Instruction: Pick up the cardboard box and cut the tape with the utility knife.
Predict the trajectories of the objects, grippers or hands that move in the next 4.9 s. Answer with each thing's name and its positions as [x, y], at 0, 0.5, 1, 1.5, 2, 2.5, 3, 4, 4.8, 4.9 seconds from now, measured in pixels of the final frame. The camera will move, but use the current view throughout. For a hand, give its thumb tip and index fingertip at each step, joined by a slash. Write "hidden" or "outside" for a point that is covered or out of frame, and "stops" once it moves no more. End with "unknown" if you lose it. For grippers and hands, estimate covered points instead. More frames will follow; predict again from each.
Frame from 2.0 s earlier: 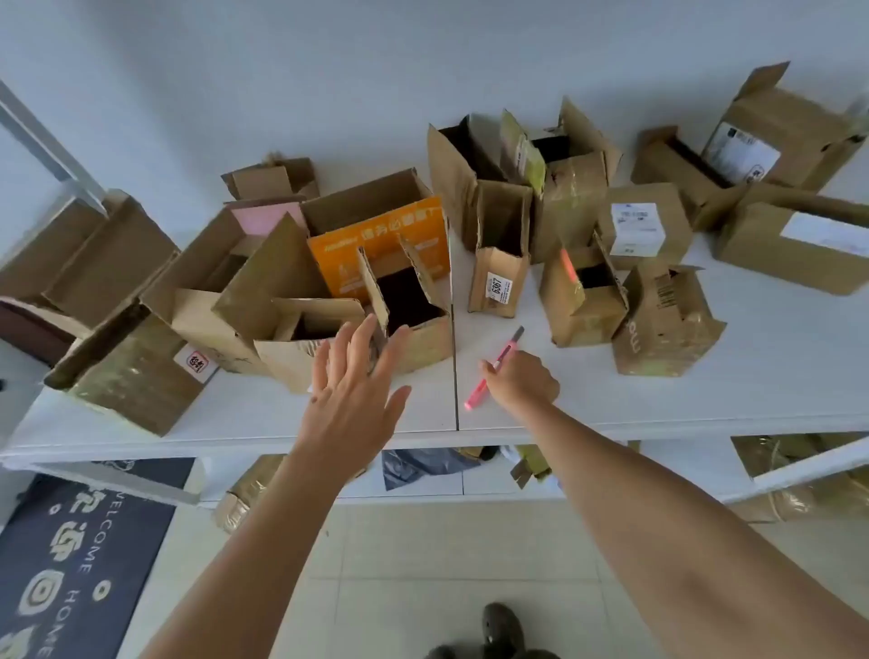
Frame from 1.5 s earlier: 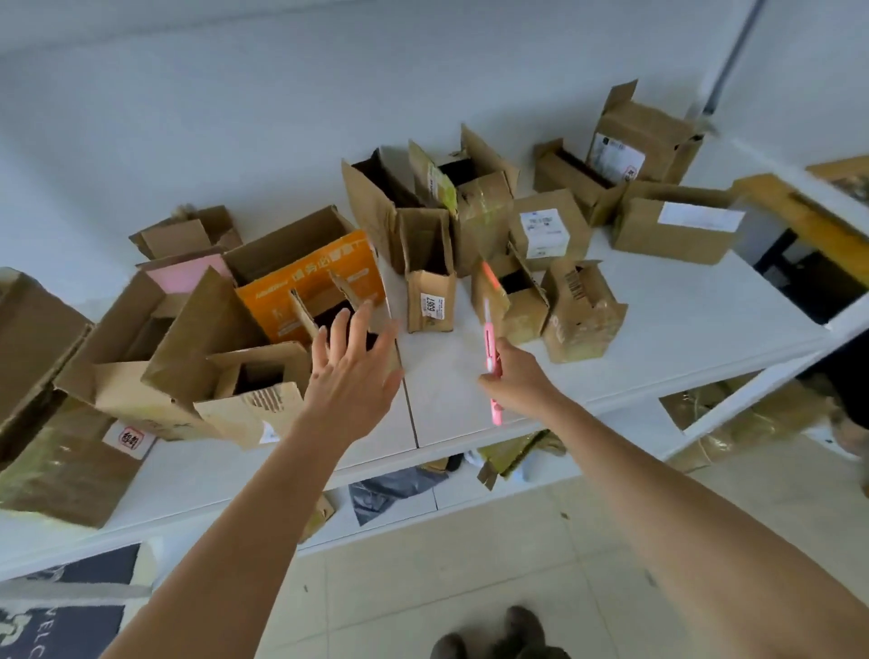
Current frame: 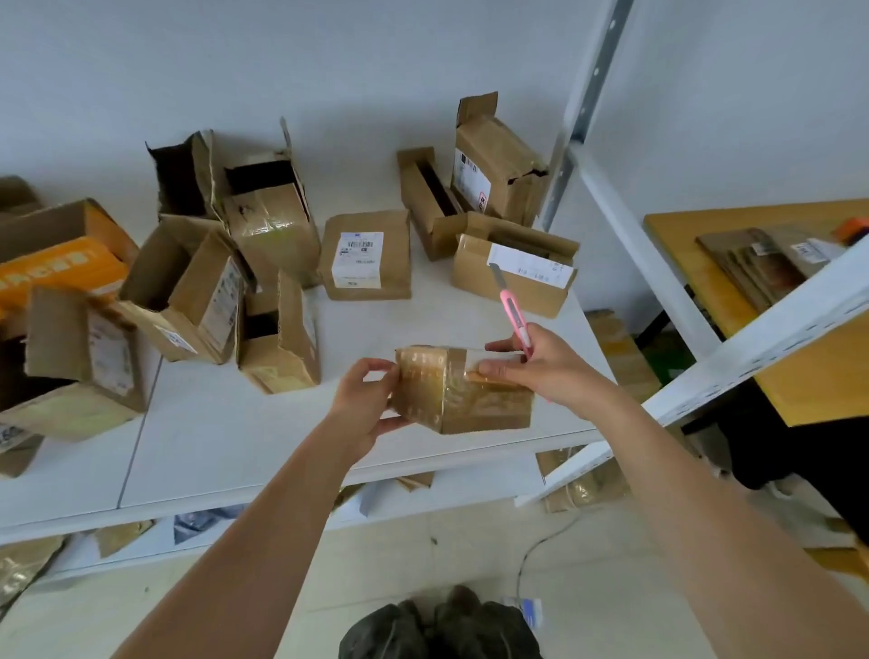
pink utility knife: [517, 323] [510, 313] [473, 336] [510, 314] [483, 325] [477, 322] [471, 345] [493, 358] [601, 369] [588, 363]
small cardboard box with moody logo: [462, 390] [456, 394] [453, 391] [453, 390] [452, 390] [455, 389] [451, 394] [450, 393] [444, 375] [450, 373]
left hand: [399, 367]/[398, 369] [430, 368]/[422, 368] [425, 371]/[416, 379] [424, 370]/[415, 378] [418, 369]/[421, 378] [413, 370]/[406, 386] [413, 373]/[409, 386] [410, 373]/[409, 390] [403, 365]/[403, 388] [410, 364]/[405, 384]
right hand: [476, 359]/[495, 344] [509, 320]/[508, 338] [469, 333]/[454, 309] [477, 309]/[474, 313] [457, 323]/[448, 330] [455, 320]/[444, 331] [431, 353]/[439, 348] [454, 371]/[461, 364] [553, 368]/[560, 368] [553, 352]/[551, 353]

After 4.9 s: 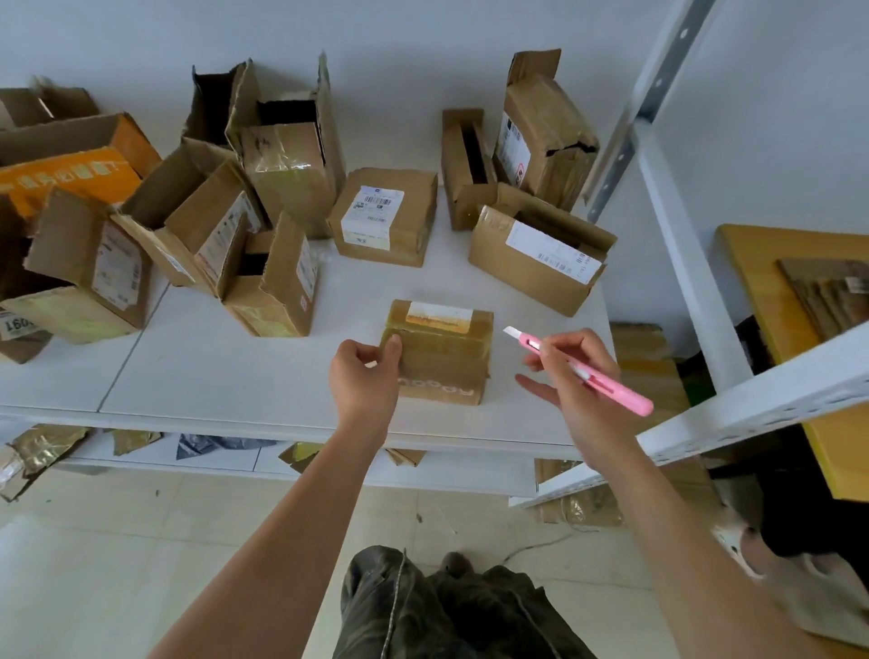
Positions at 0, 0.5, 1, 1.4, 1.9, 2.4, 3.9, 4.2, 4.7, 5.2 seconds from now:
pink utility knife: [578, 370] [562, 369] [554, 364] [552, 375] [552, 397] [562, 412] [523, 360] stops
small cardboard box with moody logo: [437, 352] [445, 351] [444, 352] [443, 353] [445, 354] [446, 347] [425, 331] stops
left hand: [389, 333]/[379, 352] [450, 361]/[415, 315] [444, 364]/[415, 317] [443, 362]/[415, 315] [443, 364]/[419, 314] [455, 357]/[419, 314] [420, 351]/[411, 307] [416, 345]/[413, 307] stops
right hand: [541, 349]/[540, 350] [540, 341]/[530, 348] [531, 338]/[523, 344] [526, 348]/[521, 357] [524, 367]/[522, 378] [534, 380]/[530, 388] [503, 328]/[501, 338] [507, 322]/[506, 331] [504, 322]/[502, 332] [503, 325]/[502, 338]

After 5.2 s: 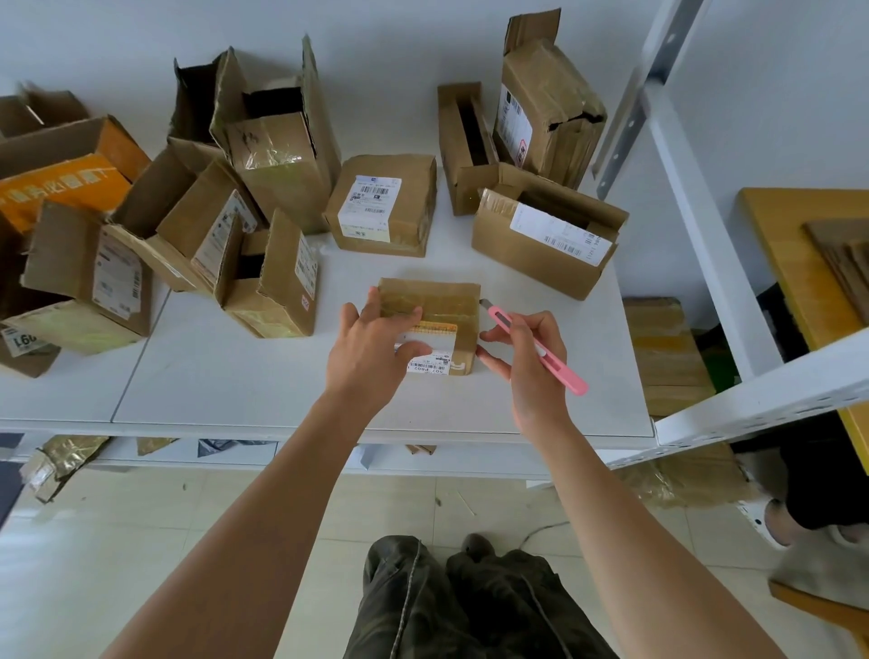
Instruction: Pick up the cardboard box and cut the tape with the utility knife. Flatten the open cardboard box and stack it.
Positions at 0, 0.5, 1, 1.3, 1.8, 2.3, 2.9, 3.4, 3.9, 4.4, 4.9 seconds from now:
pink utility knife: [534, 345] [533, 370] [538, 385] [541, 325] [444, 306] [442, 323] [464, 291] [506, 314] [541, 310] [511, 329] [511, 329]
small cardboard box with moody logo: [429, 326] [431, 328] [431, 328] [429, 328] [412, 333] [410, 336] [418, 312] [446, 322] [427, 308] [401, 308] [398, 325]
left hand: [424, 339]/[418, 304] [418, 341]/[416, 307] [419, 340]/[416, 305] [417, 326]/[418, 313] [393, 323]/[380, 337] [393, 332]/[386, 344] [403, 313]/[387, 313] [432, 369]/[411, 329] [403, 321]/[398, 298] [394, 338]/[387, 308] [385, 333]/[379, 307]
right hand: [509, 317]/[510, 330] [507, 340]/[508, 353] [509, 358]/[511, 371] [503, 278]/[490, 286] [413, 318]/[439, 294] [412, 308]/[431, 292] [443, 274]/[454, 286] [471, 293]/[487, 311] [505, 317]/[526, 295] [457, 336]/[475, 321] [450, 354]/[458, 334]

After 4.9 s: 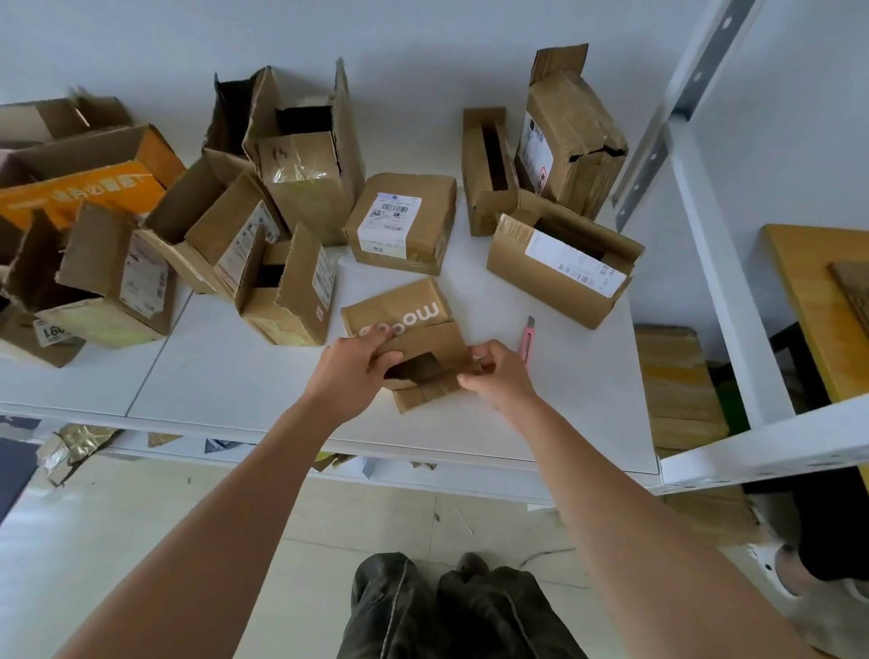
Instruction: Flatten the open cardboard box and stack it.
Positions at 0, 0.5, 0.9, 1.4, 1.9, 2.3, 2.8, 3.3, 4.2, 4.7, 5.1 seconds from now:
small cardboard box with moody logo: [407, 342] [401, 340] [396, 337] [397, 356] [398, 360] [403, 370] [398, 328] [401, 335] [398, 355] [389, 369] [389, 369]
left hand: [394, 350]/[390, 324] [386, 350]/[384, 325] [372, 342]/[373, 320] [350, 406]/[355, 348] [347, 372]/[342, 362] [347, 359]/[350, 346] [336, 342]/[361, 333] [377, 364]/[383, 317] [367, 378]/[381, 345] [400, 404]/[383, 362] [403, 398]/[386, 361]
right hand: [457, 374]/[466, 355] [420, 364]/[454, 316] [458, 360]/[443, 330] [471, 388]/[427, 355] [431, 352]/[427, 328] [435, 346]/[451, 333] [507, 293]/[502, 270] [462, 351]/[447, 336] [477, 354]/[460, 315] [459, 374]/[450, 349] [450, 389]/[440, 351]

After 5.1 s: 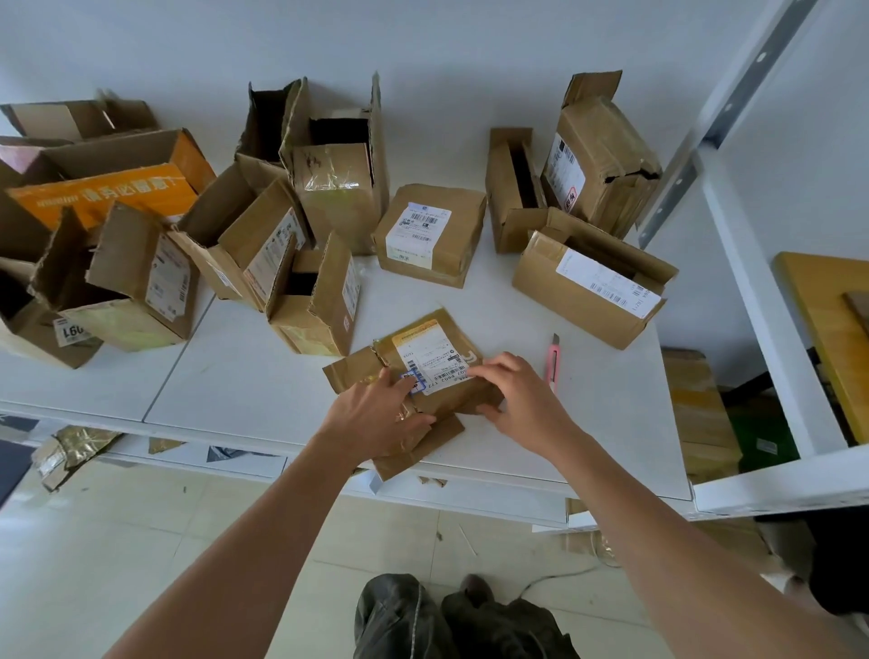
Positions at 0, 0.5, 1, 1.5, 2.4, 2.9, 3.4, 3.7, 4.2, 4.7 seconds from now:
small cardboard box with moody logo: [417, 382] [411, 379] [415, 378] [437, 385] [450, 380] [442, 337] [48, 347] outside outside outside
left hand: [431, 413]/[412, 374] [429, 401]/[414, 372] [407, 424]/[408, 375] [407, 404]/[376, 373] [435, 412]/[375, 387] [373, 364]/[374, 370] [52, 403]/[50, 402] outside outside outside
right hand: [479, 405]/[469, 366] [439, 417]/[455, 382] [466, 414]/[450, 416] [487, 401]/[478, 391] [459, 382]/[465, 349] [483, 340]/[529, 303] [187, 336]/[194, 318] outside outside outside

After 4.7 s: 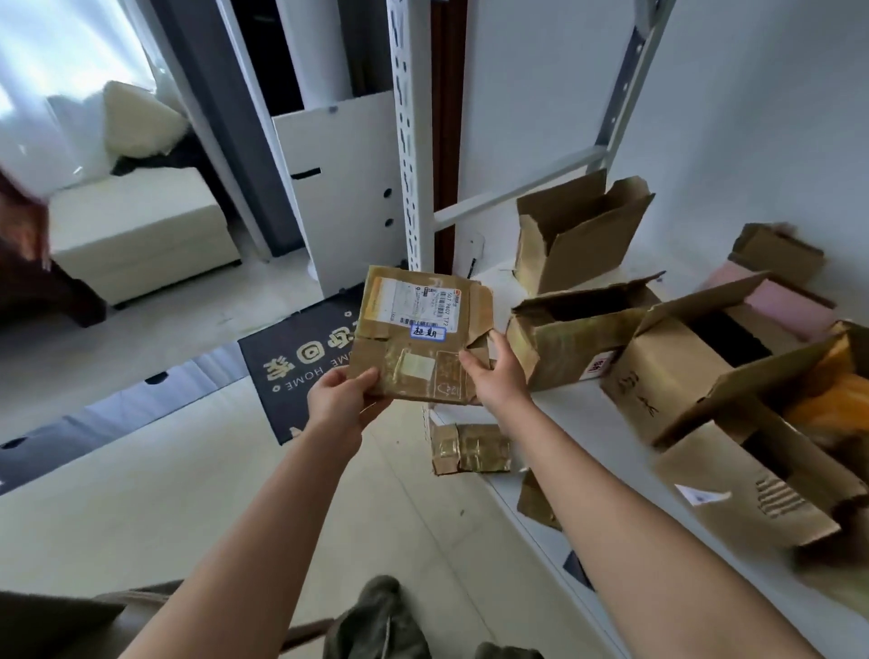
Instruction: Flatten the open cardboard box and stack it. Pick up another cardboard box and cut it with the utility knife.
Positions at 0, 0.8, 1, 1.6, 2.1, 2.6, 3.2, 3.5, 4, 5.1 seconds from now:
small cardboard box with moody logo: [421, 334] [496, 311] [505, 308] [517, 297] [526, 291] hidden hidden hidden hidden hidden
left hand: [376, 375]/[372, 371] [457, 322]/[476, 308] [473, 332]/[488, 325] [488, 315]/[501, 310] [639, 341]/[664, 306] outside outside outside outside outside
right hand: [462, 349]/[482, 327] [516, 349]/[538, 343] [520, 346]/[541, 345] [539, 343]/[565, 317] [692, 396]/[765, 361] outside outside outside outside outside

